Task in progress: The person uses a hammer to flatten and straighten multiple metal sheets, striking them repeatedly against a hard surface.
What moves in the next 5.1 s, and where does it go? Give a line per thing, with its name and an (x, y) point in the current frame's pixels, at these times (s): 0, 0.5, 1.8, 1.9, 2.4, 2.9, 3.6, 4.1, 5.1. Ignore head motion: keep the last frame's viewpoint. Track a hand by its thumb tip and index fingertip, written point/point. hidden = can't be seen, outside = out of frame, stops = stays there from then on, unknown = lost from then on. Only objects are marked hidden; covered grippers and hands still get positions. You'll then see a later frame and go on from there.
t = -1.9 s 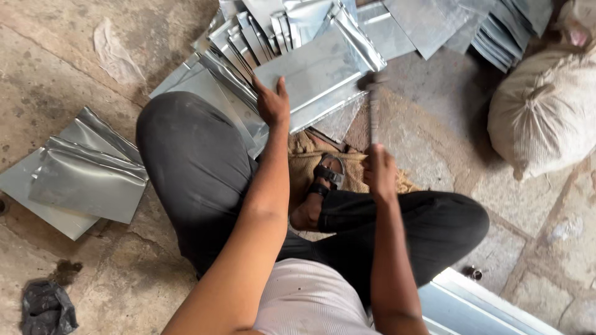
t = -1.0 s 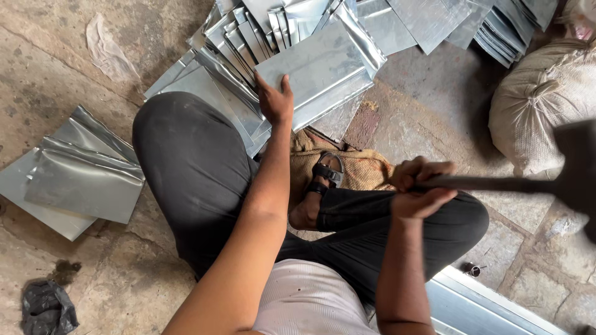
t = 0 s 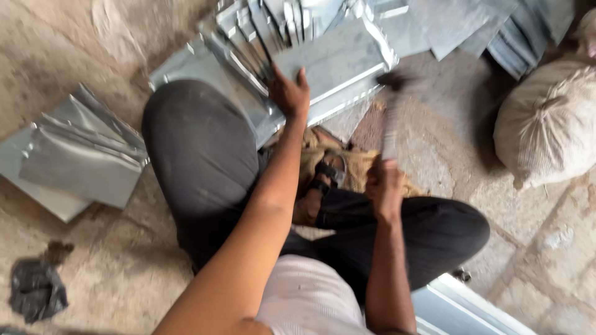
hammer: (391, 116) (364, 124) (395, 118) (457, 124) (346, 138) (351, 141) (348, 140) (406, 166) (389, 138)
left hand: (300, 67)/(268, 60) (302, 69)/(271, 63) (301, 69)/(278, 68) (300, 70)/(278, 70) (295, 68)/(274, 68) (317, 98)/(282, 57) (319, 97)/(283, 60) (317, 95)/(283, 60) (313, 93)/(292, 59)
right hand: (392, 163)/(375, 170) (369, 159)/(359, 170) (391, 164)/(381, 175) (426, 173)/(407, 181) (347, 171)/(345, 182) (345, 169)/(341, 172) (350, 169)/(344, 179) (371, 184)/(362, 187) (376, 168)/(365, 176)

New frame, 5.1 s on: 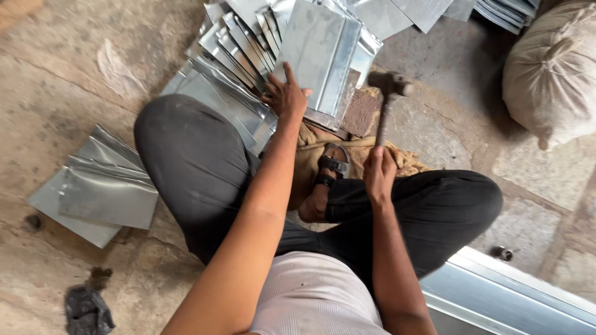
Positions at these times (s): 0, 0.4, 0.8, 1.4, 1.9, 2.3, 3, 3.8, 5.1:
hammer: (385, 114) (361, 112) (365, 122) (373, 121) (377, 138) (378, 129) (371, 130) (410, 110) (392, 93)
metal sheet with a crease: (317, 56) (318, 58) (318, 55) (323, 40) (338, 94) (313, 92) (310, 83) (317, 63) (318, 63)
left hand: (308, 87)/(281, 59) (307, 85)/(283, 57) (308, 88)/(275, 59) (304, 50)/(297, 40) (291, 54)/(298, 53) (271, 64)/(276, 59) (312, 72)/(305, 54) (312, 75)/(303, 53) (310, 92)/(306, 60)
right hand: (377, 146)/(369, 156) (361, 147)/(355, 163) (368, 147)/(360, 160) (368, 141)/(360, 153) (393, 143)/(366, 153) (394, 144)/(365, 153) (355, 152)/(354, 161) (395, 131)/(382, 142) (381, 128)/(372, 136)

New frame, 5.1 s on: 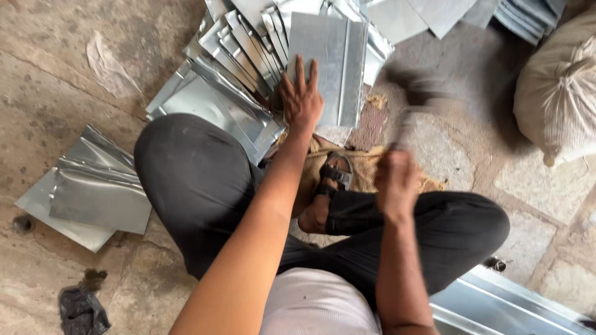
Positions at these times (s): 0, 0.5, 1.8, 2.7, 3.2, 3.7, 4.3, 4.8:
hammer: (407, 116) (365, 128) (363, 127) (431, 160) (425, 160) (415, 156) (353, 146) (391, 155)
left hand: (315, 100)/(314, 67) (307, 95)/(314, 60) (308, 99)/(315, 65) (310, 91)/(314, 60) (315, 96)/(318, 65) (313, 90)/(318, 61) (312, 91)/(316, 59) (293, 69)/(290, 58)
right hand: (393, 152)/(382, 159) (365, 147)/(361, 156) (368, 152)/(361, 165) (398, 164)/(394, 169) (395, 171)/(382, 174) (388, 171)/(371, 178) (361, 165)/(357, 180) (388, 159)/(378, 169)

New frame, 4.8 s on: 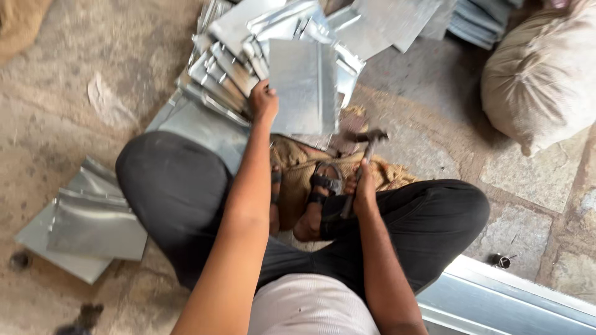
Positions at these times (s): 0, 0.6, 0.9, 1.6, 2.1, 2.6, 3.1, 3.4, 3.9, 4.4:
hammer: (367, 156) (370, 157) (363, 146) (346, 147) (330, 143) (337, 140) (429, 178) (350, 117) (331, 120) (321, 130)
metal sheet with a crease: (303, 87) (286, 99) (290, 92) (304, 86) (311, 81) (314, 77) stops
left hand: (271, 89)/(267, 79) (309, 66)/(316, 62) (324, 89)/(321, 68) (281, 76)/(268, 83) (287, 71)/(275, 75) (290, 71)/(281, 77) (291, 72)/(285, 81) (289, 73)/(282, 78) stops
right hand: (364, 160)/(357, 171) (367, 165)/(356, 174) (358, 159)/(351, 169) (337, 170)/(338, 176) (337, 166)/(335, 182) (351, 169)/(349, 176) (377, 167)/(368, 164) (356, 150)/(352, 163) (339, 148)/(339, 155) (335, 149)/(334, 158)

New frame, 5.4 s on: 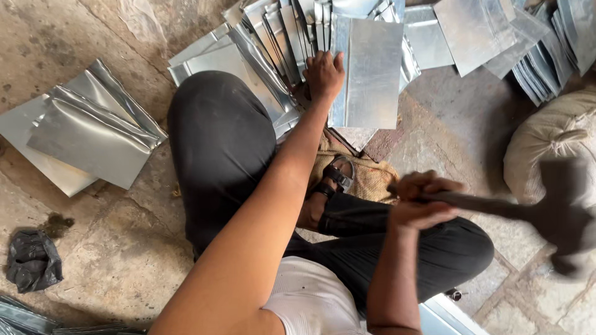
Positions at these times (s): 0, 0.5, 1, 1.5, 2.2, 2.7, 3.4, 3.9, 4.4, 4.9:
hammer: (508, 209) (543, 196) (426, 124) (380, 138) (395, 153) (395, 147) (386, 159) (384, 171) (392, 166) (386, 155)
metal sheet with a crease: (365, 73) (366, 78) (362, 69) (363, 73) (357, 75) (357, 82) (362, 68) (367, 97) (377, 94) (360, 101)
left hand: (342, 56)/(333, 63) (341, 55)/(332, 63) (338, 51)/(330, 61) (335, 53)/(326, 60) (332, 54)/(323, 65) (331, 57)/(323, 66) (346, 49)/(336, 37) (345, 124)/(355, 119) (362, 125)/(363, 118) (363, 113)/(371, 91)
right hand: (435, 191)/(415, 184) (465, 193)/(444, 188) (405, 165)/(392, 174) (372, 168)/(366, 177) (380, 183)/(368, 187) (380, 176)/(362, 180) (374, 174)/(364, 181) (385, 177)/(369, 182) (378, 175)/(369, 182) (376, 176)/(367, 181)

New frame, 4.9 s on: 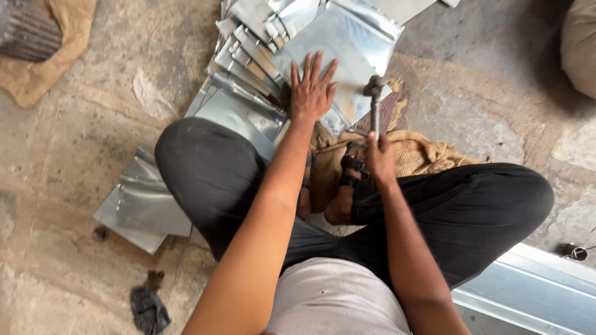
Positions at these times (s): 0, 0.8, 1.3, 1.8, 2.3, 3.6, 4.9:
hammer: (375, 110) (353, 117) (359, 107) (352, 110) (431, 169) (373, 86) (360, 99)
metal sheet with a crease: (331, 74) (320, 86) (307, 83) (303, 85) (301, 73) stops
left hand: (338, 83)/(337, 60) (316, 73)/(303, 47) (284, 75)/(259, 64) (314, 76)/(305, 55) (314, 69)/(305, 48) (316, 69)/(308, 46) (319, 69)/(311, 46)
right hand: (373, 134)/(370, 142) (354, 141)/(353, 153) (356, 136)/(355, 144) (354, 134)/(350, 147) (384, 139)/(375, 138) (374, 121)/(369, 136) (361, 127)/(360, 135)

